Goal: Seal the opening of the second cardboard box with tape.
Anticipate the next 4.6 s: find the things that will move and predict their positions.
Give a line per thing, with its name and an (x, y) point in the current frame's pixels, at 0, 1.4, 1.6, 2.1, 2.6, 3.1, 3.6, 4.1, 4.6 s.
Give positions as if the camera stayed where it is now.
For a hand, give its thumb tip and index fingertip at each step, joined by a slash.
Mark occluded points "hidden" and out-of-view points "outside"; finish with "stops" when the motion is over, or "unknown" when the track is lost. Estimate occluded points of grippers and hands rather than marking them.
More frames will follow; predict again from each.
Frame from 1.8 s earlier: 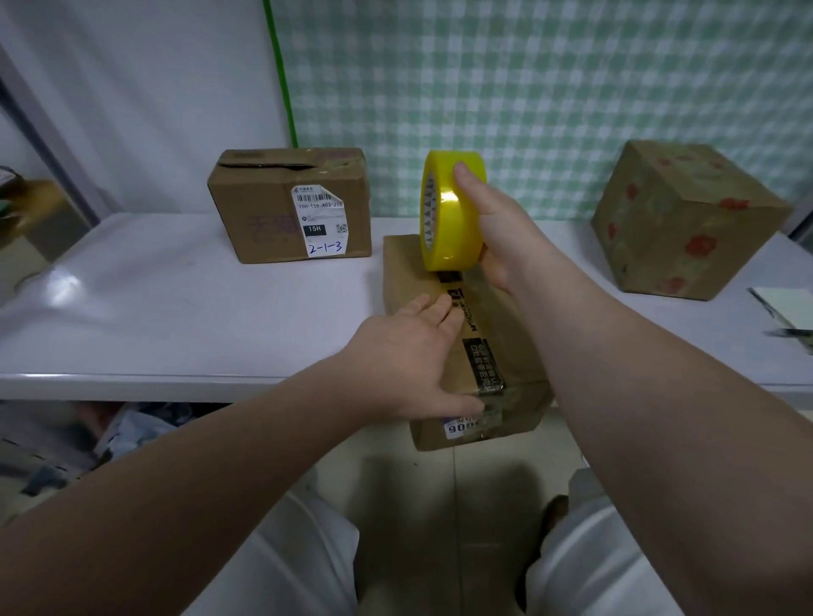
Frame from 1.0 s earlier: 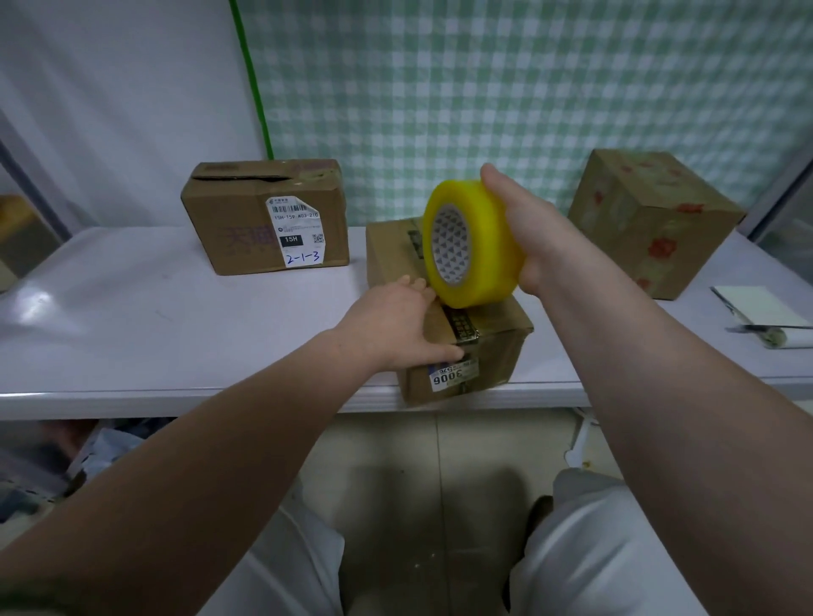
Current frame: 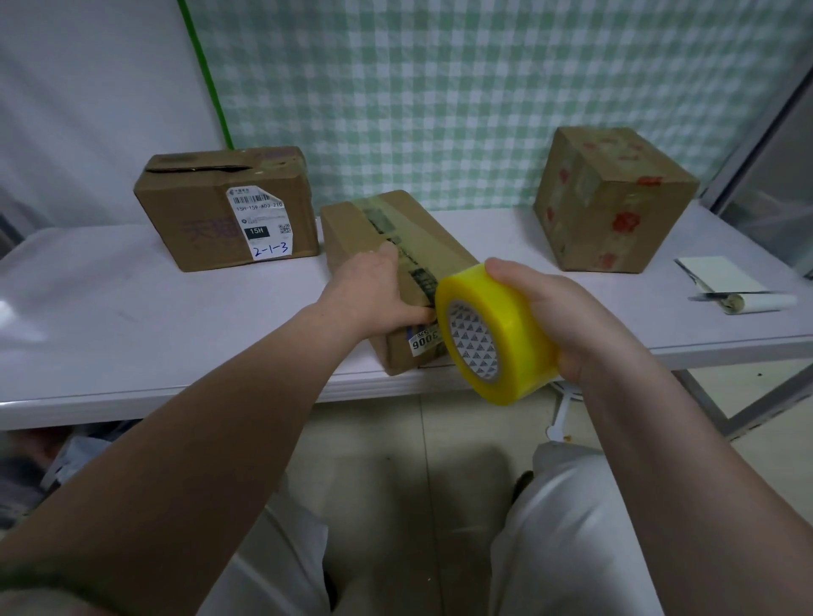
yellow tape roll: (497, 334) (503, 335) (501, 336) (506, 342) (501, 354) (505, 375) (500, 189) (536, 132) (532, 109)
long cardboard box with black-printed tape: (394, 281) (394, 280) (394, 281) (388, 269) (389, 280) (389, 291) (412, 246) (414, 224) (416, 223)
left hand: (438, 312)/(396, 271) (367, 218)/(345, 228) (378, 233)/(357, 235) (461, 314)/(463, 264) (454, 341)/(466, 272) (411, 377)/(447, 342) (412, 313)/(398, 198) (419, 242)/(404, 119) (417, 218)/(403, 104)
right hand: (481, 262)/(475, 285) (501, 269)/(505, 306) (498, 271)/(503, 305) (502, 273)/(508, 306) (503, 286)/(502, 313) (509, 300)/(506, 323) (536, 86)/(505, 124) outside/(515, 49) outside/(516, 32)

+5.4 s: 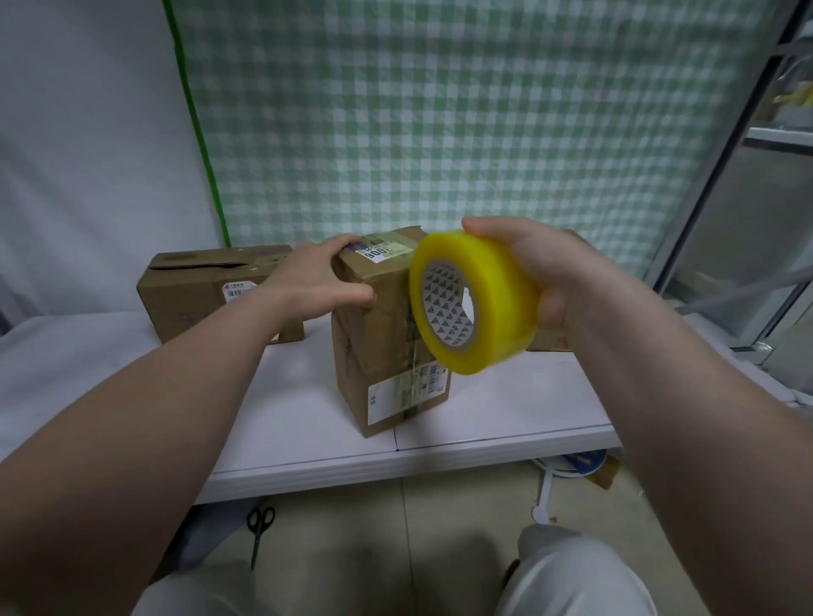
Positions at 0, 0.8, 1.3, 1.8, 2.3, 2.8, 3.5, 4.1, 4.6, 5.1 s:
yellow tape roll: (473, 301) (423, 339) (401, 337) (385, 347) (383, 359) (384, 357) (383, 360) (383, 357) (363, 387) (350, 405)
long cardboard box with black-printed tape: (391, 330) (396, 318) (397, 311) stops
small pink box cutter: hidden hidden (468, 227) (416, 223) (416, 222) (428, 220) (405, 274) (423, 282) (439, 286) (418, 348)
left hand: (379, 295)/(373, 242) (419, 270)/(433, 290) (404, 286)/(420, 276) (407, 286)/(413, 279) (408, 299)/(407, 297) (405, 297)/(399, 296) (404, 302)/(403, 296) (401, 297)/(398, 293) (390, 330)/(394, 327) (367, 363)/(367, 345)
right hand: (456, 224)/(453, 250) (414, 281)/(406, 300) (447, 254)/(427, 218) (384, 245)/(394, 246) (375, 259)/(396, 245) (424, 231)/(411, 219) (396, 269)/(422, 284) (417, 272)/(441, 284) (438, 285)/(438, 300) (386, 345)/(400, 344)

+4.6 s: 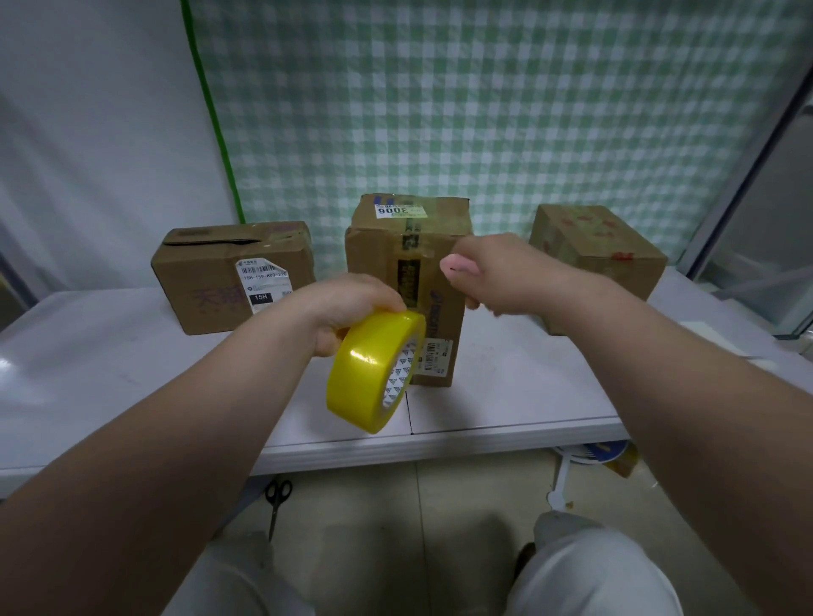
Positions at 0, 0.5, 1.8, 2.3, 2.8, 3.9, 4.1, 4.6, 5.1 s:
yellow tape roll: (376, 370) (363, 389) (343, 408) (348, 412) (345, 411) (350, 415) (348, 413) (347, 413) (340, 406)
small pink box cutter: (459, 264) (439, 327) (389, 360) (389, 360) (389, 360) (394, 360) (393, 361) (391, 361) (348, 372)
left hand: (405, 311)/(409, 308) (380, 345)/(381, 326) (338, 366)/(347, 347) (334, 361)/(332, 366) (327, 360)/(330, 342) (337, 367)/(342, 358) (341, 365)/(344, 359) (335, 358)/(333, 365) (329, 359)/(334, 373)
right hand: (457, 263)/(457, 279) (401, 327)/(416, 326) (353, 356)/(351, 363) (354, 357)/(355, 363) (354, 357)/(352, 362) (347, 366)/(349, 363) (348, 365)/(347, 368) (348, 359)/(355, 370) (359, 359)/(367, 364)

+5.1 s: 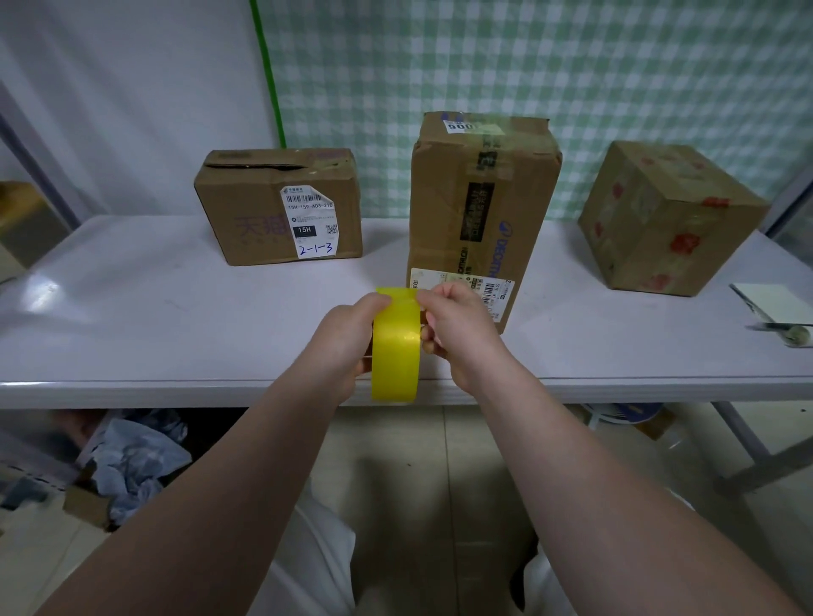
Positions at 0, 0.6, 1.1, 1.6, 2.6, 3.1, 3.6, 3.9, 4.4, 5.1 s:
yellow tape roll: (396, 344) (262, 316) stops
long cardboard box with black-printed tape: (480, 222) (480, 222) (480, 222) (474, 222) (477, 223) (468, 220) (471, 214) (475, 204) (539, 257) (586, 229)
small pink box cutter: (393, 312) (345, 319) (357, 329) stops
left hand: (387, 295)/(389, 310) (301, 306)/(282, 313) (380, 199)/(373, 186) (507, 123)/(501, 125) (481, 204)/(479, 122) (433, 207)/(433, 215) (422, 198)/(426, 217) (427, 199)/(437, 218) (527, 221)/(528, 208) (542, 219)/(539, 230)
right hand: (419, 296)/(427, 302) (329, 325)/(343, 301) (437, 160)/(422, 157) (506, 130)/(492, 127) (489, 191)/(506, 134) (564, 211)/(529, 219) (528, 254)/(527, 232) (532, 242)/(546, 202) (600, 232)/(612, 225) (555, 237)/(580, 220)

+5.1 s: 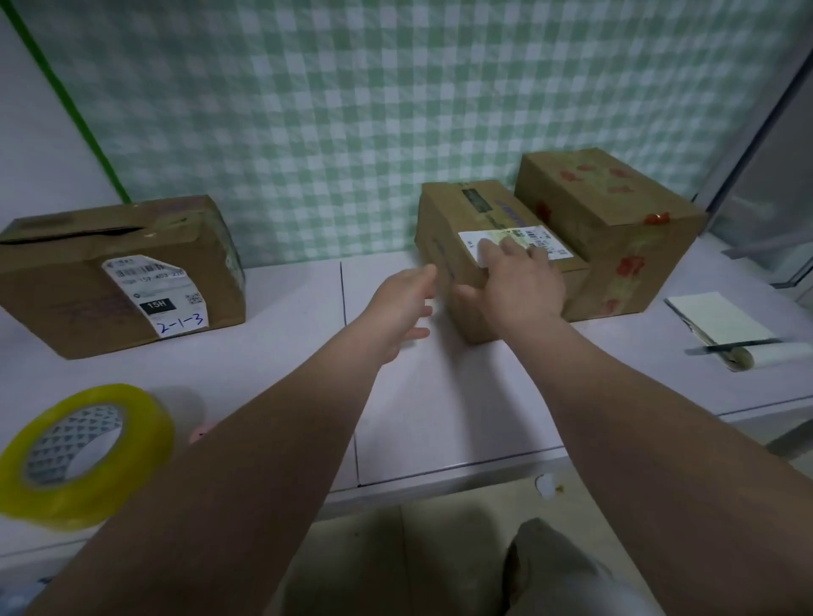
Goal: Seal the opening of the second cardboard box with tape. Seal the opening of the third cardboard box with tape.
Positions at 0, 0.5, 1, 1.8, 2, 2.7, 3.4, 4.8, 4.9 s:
cardboard box labelled 2-1-3: (122, 276) (122, 276) (122, 276) (122, 276) (132, 275) (255, 311) (324, 370) (314, 411) (314, 410)
left hand: (435, 267)/(438, 276) (229, 344)/(238, 336) (148, 445)/(179, 411) (125, 275)/(113, 255) (35, 250)/outside (129, 276)/(116, 266) (188, 335)/(192, 301) (261, 441)/(276, 344) (265, 440)/(277, 345)
right hand: (460, 280)/(486, 256) (286, 365)/(286, 348) (204, 435)/(225, 419) (323, 323)/(336, 309) (238, 276)/(264, 265) (357, 324)/(343, 314) (446, 317)/(427, 327) (302, 363)/(327, 345) (300, 353)/(324, 338)

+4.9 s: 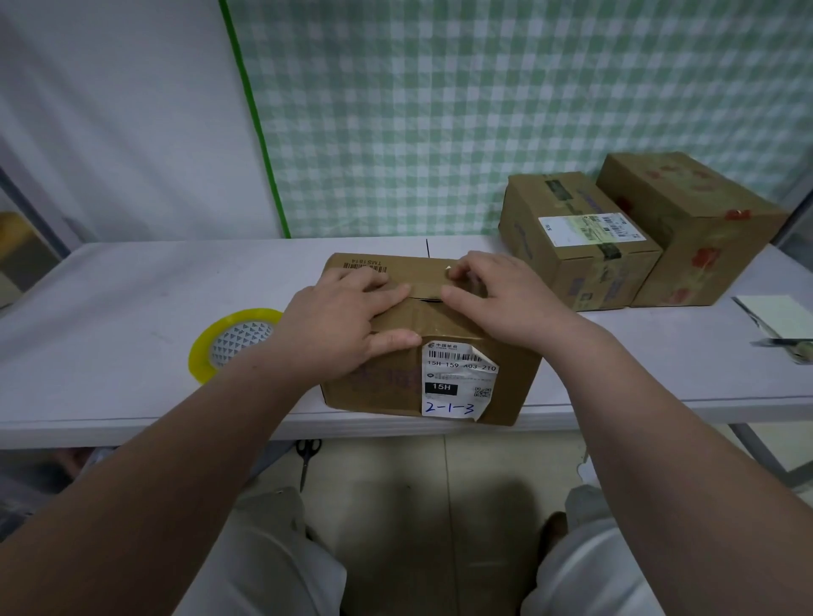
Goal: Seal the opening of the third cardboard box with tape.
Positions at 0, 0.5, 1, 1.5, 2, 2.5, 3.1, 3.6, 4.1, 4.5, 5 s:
cardboard box labelled 2-1-3: (428, 339) (410, 322) (406, 281) (396, 255) (424, 324) (419, 340) (409, 320) (400, 325) (395, 327) (400, 323) (403, 325)
left hand: (424, 332)/(413, 280) (357, 288)/(302, 247) (314, 235)/(292, 247) (355, 235)/(383, 241) (323, 302)/(350, 313) (365, 307)/(354, 303) (349, 306)/(336, 268) (409, 310)/(409, 285) (412, 334)/(400, 354) (388, 339)/(392, 349) (385, 326)/(383, 353)
right hand: (437, 284)/(447, 280) (519, 272)/(495, 283) (483, 227)/(486, 200) (462, 262)/(454, 206) (402, 302)/(418, 249) (474, 290)/(480, 257) (477, 306)/(508, 254) (450, 301)/(475, 328) (436, 348)/(425, 359) (409, 353)/(402, 361) (387, 347)/(393, 359)

